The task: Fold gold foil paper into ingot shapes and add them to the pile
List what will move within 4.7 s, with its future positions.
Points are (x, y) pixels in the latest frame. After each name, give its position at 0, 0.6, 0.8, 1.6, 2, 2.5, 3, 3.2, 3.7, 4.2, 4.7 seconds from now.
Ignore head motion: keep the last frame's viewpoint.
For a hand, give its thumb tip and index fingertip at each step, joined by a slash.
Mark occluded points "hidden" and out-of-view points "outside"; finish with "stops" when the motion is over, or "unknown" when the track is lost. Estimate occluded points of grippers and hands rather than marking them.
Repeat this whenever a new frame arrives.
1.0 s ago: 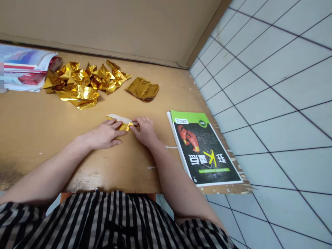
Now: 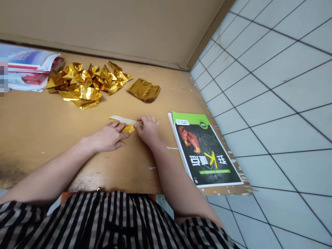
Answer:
left hand: (123, 143)/(130, 135) (115, 120)/(118, 116) (115, 121)/(117, 120) (119, 126)/(120, 128) (132, 142)/(134, 128) (121, 135)/(122, 124) (121, 135)/(121, 125) (121, 134)/(121, 125) (118, 122)/(117, 124) (114, 123)/(114, 123) (115, 122)/(115, 126)
right hand: (134, 124)/(134, 122) (136, 125)/(135, 123) (136, 125)/(135, 124) (140, 131)/(134, 130) (139, 132)/(134, 130) (136, 133)/(129, 128) (136, 138)/(125, 129) (143, 136)/(132, 131) (136, 125)/(133, 127) (135, 129)/(136, 129) (137, 126)/(134, 128)

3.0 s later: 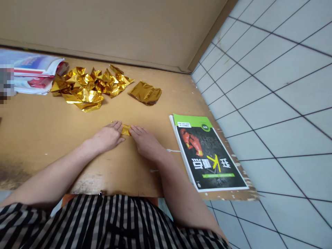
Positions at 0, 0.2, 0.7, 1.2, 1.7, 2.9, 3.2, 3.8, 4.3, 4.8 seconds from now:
left hand: (122, 137)/(123, 127) (123, 136)/(122, 127) (120, 124)/(119, 126) (116, 126)/(115, 126) (116, 124)/(117, 128) (125, 141)/(130, 135) (124, 139)/(128, 136) (124, 139)/(125, 137) (120, 135)/(119, 138) (118, 132)/(116, 135)
right hand: (137, 140)/(126, 131) (144, 138)/(133, 133) (137, 127)/(134, 129) (137, 131)/(137, 131) (138, 129)/(135, 130) (136, 135)/(130, 134) (133, 137)/(128, 136) (132, 137)/(128, 135) (137, 136)/(133, 136) (143, 136)/(140, 138)

